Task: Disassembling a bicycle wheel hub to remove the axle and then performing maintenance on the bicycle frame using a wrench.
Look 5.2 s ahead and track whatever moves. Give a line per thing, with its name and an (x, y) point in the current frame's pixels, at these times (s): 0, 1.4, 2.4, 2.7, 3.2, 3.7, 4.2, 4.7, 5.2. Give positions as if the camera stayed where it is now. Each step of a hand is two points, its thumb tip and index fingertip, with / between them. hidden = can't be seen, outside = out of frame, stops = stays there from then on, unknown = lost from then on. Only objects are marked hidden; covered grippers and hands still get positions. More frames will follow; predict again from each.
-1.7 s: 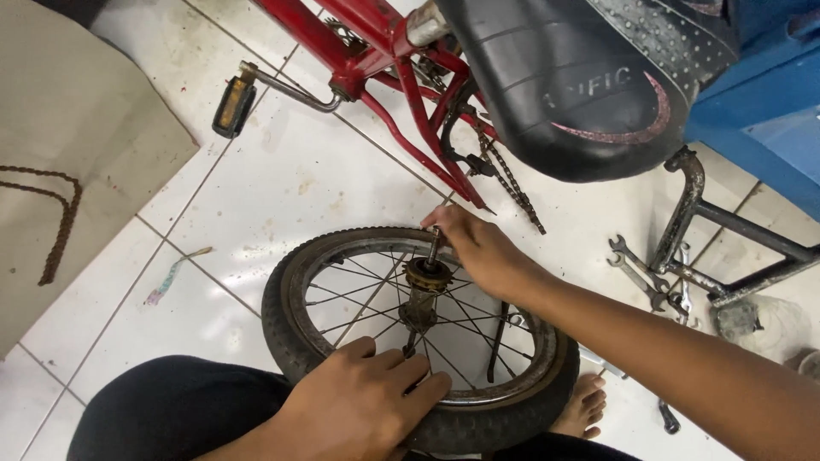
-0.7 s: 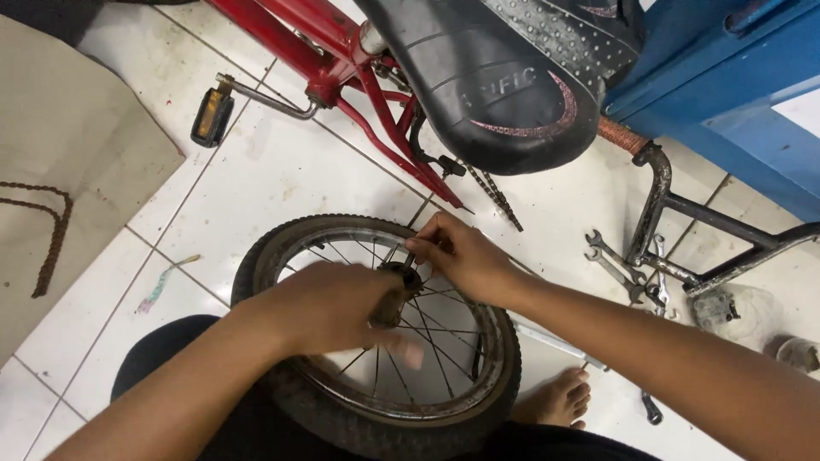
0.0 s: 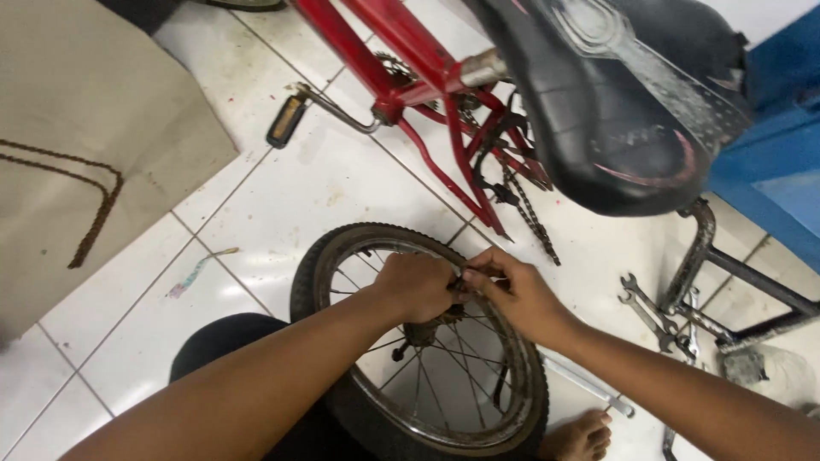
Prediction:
left hand: (457, 292)/(436, 303) (460, 271)/(431, 278) (452, 270)/(438, 285) (450, 266)/(443, 266) (457, 273)/(442, 286) (467, 271)/(439, 287) (461, 272)/(443, 290) (461, 273)/(441, 290) (468, 271)/(445, 287)
right hand: (465, 273)/(466, 269) (458, 237)/(451, 247) (495, 233)/(464, 244) (506, 230)/(462, 247) (516, 226)/(478, 260) (515, 222)/(471, 237) (514, 224)/(463, 249) (511, 228)/(465, 251) (522, 226)/(470, 251)

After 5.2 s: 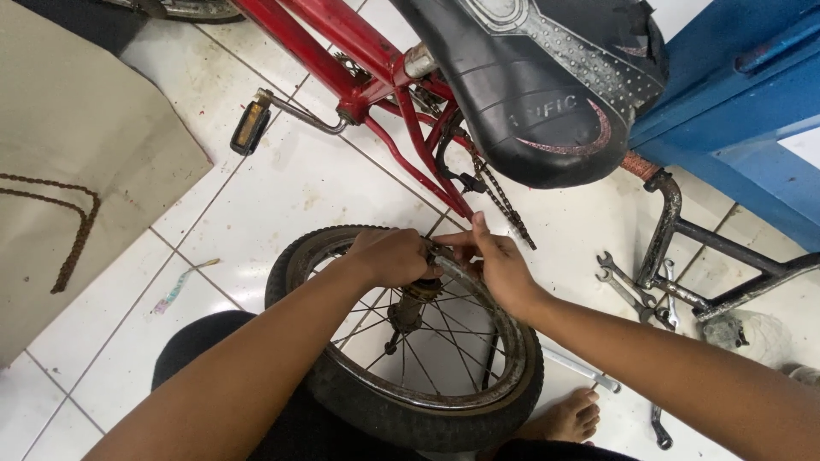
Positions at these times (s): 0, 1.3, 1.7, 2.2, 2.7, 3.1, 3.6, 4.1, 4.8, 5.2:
right hand: (482, 214)/(437, 243) (487, 209)/(441, 235) (486, 212)/(455, 271) (485, 208)/(438, 245) (470, 232)/(439, 255) (474, 227)/(433, 250) (469, 235)/(430, 254) (471, 233)/(433, 244) (471, 225)/(429, 242) (478, 226)/(436, 243)

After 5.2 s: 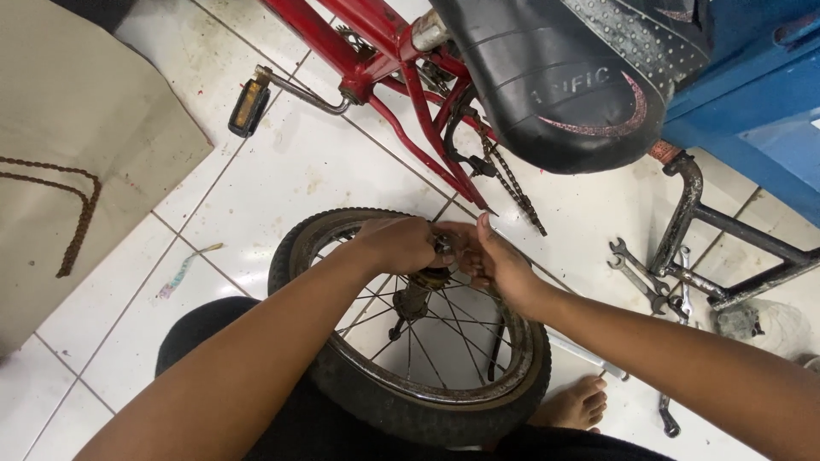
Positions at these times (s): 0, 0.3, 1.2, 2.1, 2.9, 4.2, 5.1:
right hand: (489, 209)/(445, 226) (490, 209)/(440, 237) (487, 262)/(460, 230) (474, 281)/(446, 237) (438, 296)/(450, 257) (468, 222)/(461, 209) (456, 234)/(449, 222)

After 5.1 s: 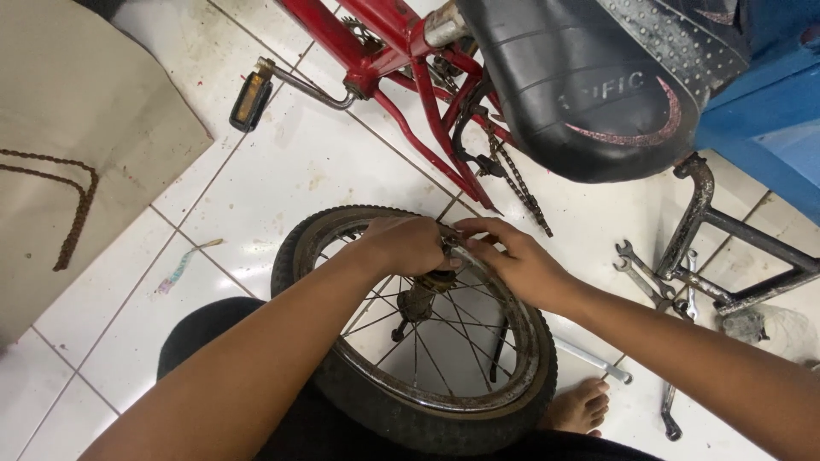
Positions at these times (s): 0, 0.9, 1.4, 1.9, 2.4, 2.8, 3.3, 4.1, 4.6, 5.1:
small spoked bicycle wheel: (415, 318) (415, 318) (413, 315) (414, 305) (480, 304) (479, 300) (598, 343) (562, 285) (628, 298) (498, 232)
black handlebar with orange grips: (750, 236) (750, 236) (750, 236) (750, 236) (750, 236) (750, 236) (750, 236) (739, 239) outside outside
left hand: (451, 260)/(424, 274) (456, 259)/(428, 274) (452, 257)/(425, 271) (471, 260)/(444, 249) (486, 369)/(471, 280) (433, 350)/(471, 312) (639, 429)/(672, 381) (571, 312)/(597, 239) (724, 402)/(717, 329) (593, 421)/(580, 429)
right hand: (465, 236)/(458, 222) (494, 203)/(454, 228) (472, 267)/(472, 219) outside/(447, 336) (602, 405)/(560, 341) (642, 410)/(611, 346) outside (761, 249)/(761, 233) outside outside

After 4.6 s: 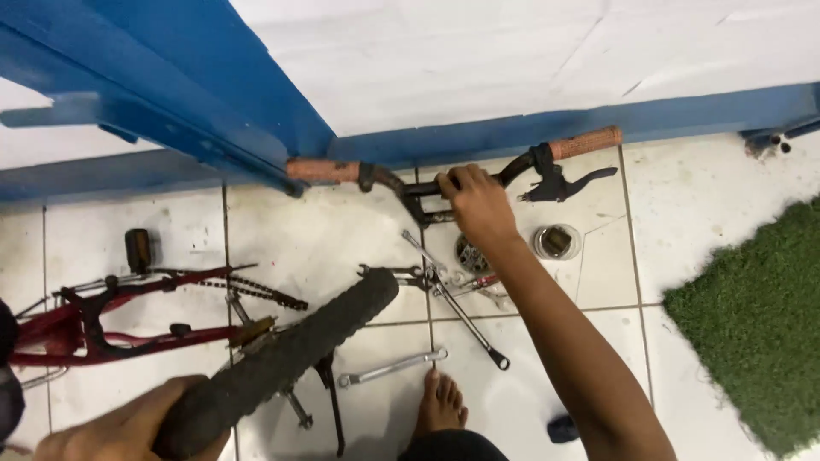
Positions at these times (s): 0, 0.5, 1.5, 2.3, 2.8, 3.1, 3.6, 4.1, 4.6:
small spoked bicycle wheel: (272, 362) (263, 332) (302, 276) (297, 212) stops
black handlebar with orange grips: (451, 186) (481, 176) (489, 200) stops
left hand: (290, 424)/(257, 378) (431, 407)/(432, 419) (250, 311)/(249, 281) (249, 204)/(229, 133) (220, 336)/(218, 290) (212, 398)/(216, 341) outside outside outside
right hand: (455, 186)/(443, 175) (491, 182)/(486, 169) (416, 245)/(405, 206) (401, 239)/(426, 192) (295, 278)/(280, 247) (237, 298)/(206, 274) outside outside outside

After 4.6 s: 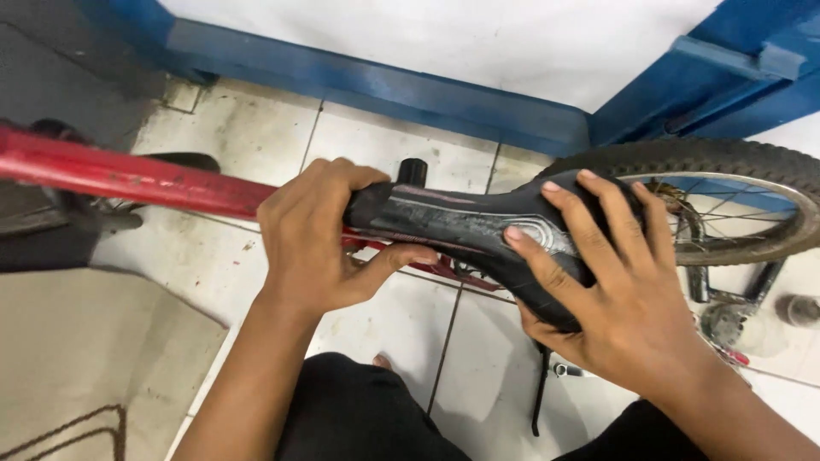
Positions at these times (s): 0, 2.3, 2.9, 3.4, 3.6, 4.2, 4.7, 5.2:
dark double open-end wrench: (649, 287) (649, 287) (636, 295) (678, 338) (693, 358) (571, 360) (500, 359) (464, 288)
left hand: (438, 252)/(379, 188) (331, 343)/(302, 353) (465, 350)/(434, 357) (580, 354)/(562, 358) (652, 393)/(624, 377) (568, 405)/(561, 414) (494, 413)/(475, 387) (416, 305)/(411, 251)
right hand: (517, 301)/(511, 230) (650, 325)/(661, 301) (652, 305)/(654, 300) (694, 327)/(702, 328) (714, 348)/(697, 345) (592, 360)/(619, 314) (498, 366)/(479, 359) (481, 308)/(473, 288)

